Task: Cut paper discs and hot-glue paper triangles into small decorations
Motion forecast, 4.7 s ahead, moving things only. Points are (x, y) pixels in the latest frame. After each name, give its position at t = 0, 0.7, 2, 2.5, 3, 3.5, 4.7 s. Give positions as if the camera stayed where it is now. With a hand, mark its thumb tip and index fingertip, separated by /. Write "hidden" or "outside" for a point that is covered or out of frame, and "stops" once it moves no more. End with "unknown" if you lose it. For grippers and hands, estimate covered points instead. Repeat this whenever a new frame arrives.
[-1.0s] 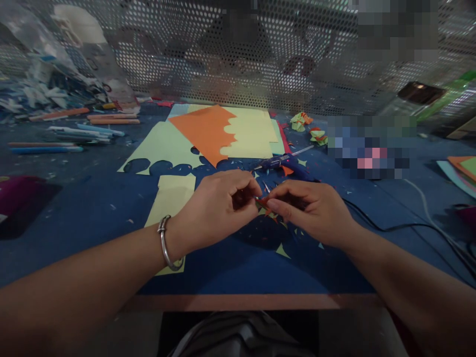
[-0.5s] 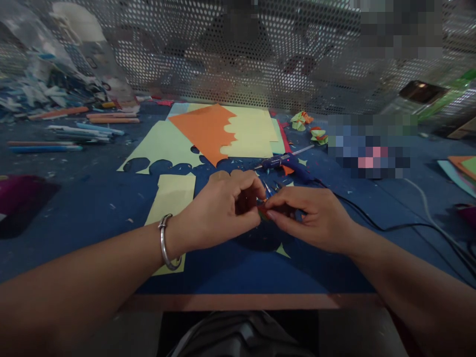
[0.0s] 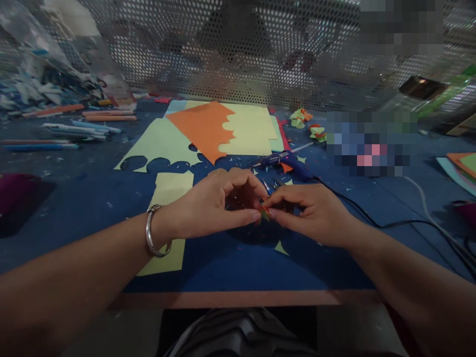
orange and green paper decoration: (264, 211) (262, 212) (256, 229) (258, 233) (259, 232) (258, 225) (267, 199)
left hand: (262, 216)/(264, 201) (256, 213)/(261, 200) (256, 224)/(257, 212) (257, 227)/(262, 213) (261, 218)/(263, 215) (263, 206)/(256, 206) (248, 200)/(258, 201)
right hand: (270, 213)/(266, 214) (268, 212)/(265, 212) (267, 231)/(254, 223) (264, 237)/(260, 234) (269, 232)/(258, 228) (268, 223)/(260, 222) (276, 201)/(269, 197)

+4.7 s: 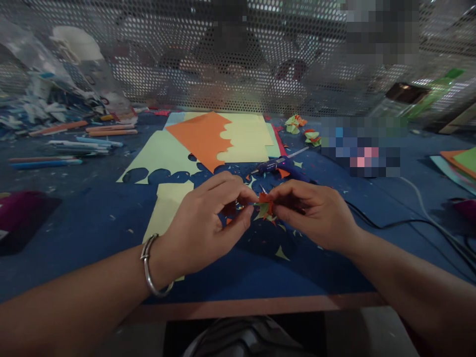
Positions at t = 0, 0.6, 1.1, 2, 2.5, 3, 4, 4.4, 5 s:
left hand: (246, 208)/(256, 209) (247, 210)/(257, 208) (248, 212)/(254, 211) (262, 213)/(258, 208) (263, 214)/(257, 207) (250, 210)/(255, 211) (251, 209)/(255, 211) (256, 206)/(257, 211) (260, 206)/(255, 205)
right hand: (274, 208)/(267, 204) (273, 209)/(266, 205) (272, 208)/(267, 205) (270, 210)/(265, 207) (270, 212)/(265, 207) (269, 212)/(264, 209) (273, 208)/(260, 205) (272, 207)/(258, 204) (271, 205)/(261, 197)

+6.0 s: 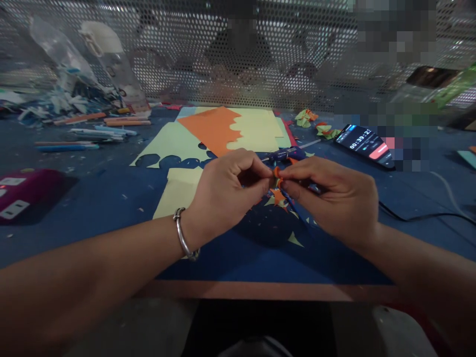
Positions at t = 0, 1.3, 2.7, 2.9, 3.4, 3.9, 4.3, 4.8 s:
orange and green paper decoration: (277, 178) (270, 182) (269, 184) (269, 182) (269, 185) stops
left hand: (270, 181)/(269, 183) (269, 187)/(261, 186) (263, 189)/(262, 192) (265, 190)/(263, 193) (266, 191)/(263, 191) (264, 191)/(262, 194) (261, 190)/(260, 193) (265, 190)/(258, 193)
right hand: (285, 182)/(276, 182) (281, 187)/(270, 183) (279, 187)/(270, 187) (279, 188)/(269, 187) (278, 187)/(270, 190) stops

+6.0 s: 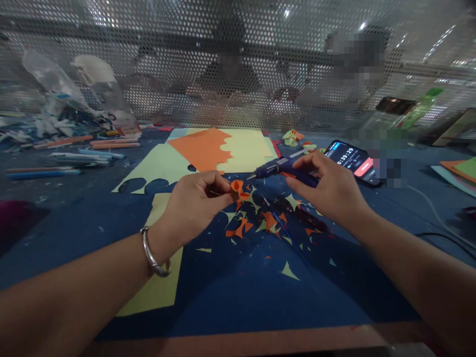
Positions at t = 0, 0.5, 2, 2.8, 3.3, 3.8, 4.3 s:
orange and green paper decoration: (239, 190) (237, 190) (238, 191) (234, 182) (228, 165) (241, 186) (229, 172)
left hand: (238, 197)/(230, 197) (235, 197)/(228, 197) (237, 197)/(228, 199) (235, 187)/(223, 186) (232, 176)/(219, 172) (237, 193)/(232, 188) (226, 180)/(219, 176)
right hand: (289, 180)/(295, 170) (293, 182)/(298, 174) (297, 179)/(304, 179) (296, 178)/(305, 176) (292, 180)/(303, 178) (286, 185)/(295, 183) (258, 211)/(250, 213)

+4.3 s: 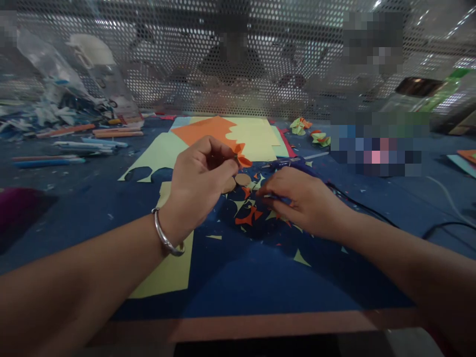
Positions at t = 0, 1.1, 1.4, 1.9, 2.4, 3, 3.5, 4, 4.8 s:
orange and green paper decoration: (240, 157) (251, 180) (255, 187) (259, 191) (260, 192) (263, 191) (261, 181) (267, 181) (265, 184)
left hand: (237, 166)/(230, 162) (245, 183)/(243, 178) (251, 190)/(249, 186) (253, 195)/(252, 189) (254, 196)/(252, 189) (261, 196)/(253, 191) (260, 185)/(251, 181) (258, 185)/(253, 180) (254, 188)/(253, 184)
right hand: (269, 199)/(261, 201) (276, 185)/(270, 189) (281, 188)/(273, 193) (281, 191)/(272, 194) (281, 192)/(273, 195) (283, 188)/(274, 189) (284, 184)/(276, 176) (273, 191)/(272, 185) (274, 190)/(275, 191)

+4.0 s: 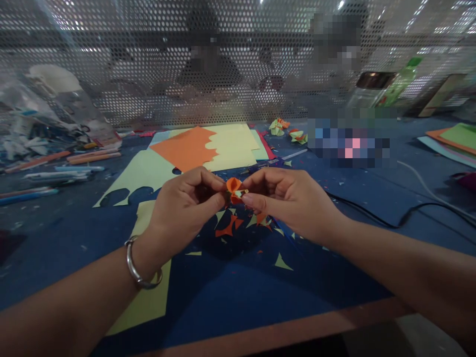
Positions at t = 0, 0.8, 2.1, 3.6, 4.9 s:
orange and green paper decoration: (235, 191) (236, 195) (231, 195) (242, 211) (289, 136)
left hand: (229, 196)/(223, 193) (227, 199)/(225, 196) (228, 202)/(222, 179) (241, 206)/(234, 188) (221, 197)/(221, 181)
right hand: (239, 203)/(240, 195) (241, 200)/(245, 200) (247, 189)/(247, 189) (246, 202)/(253, 209) (290, 128)/(294, 129)

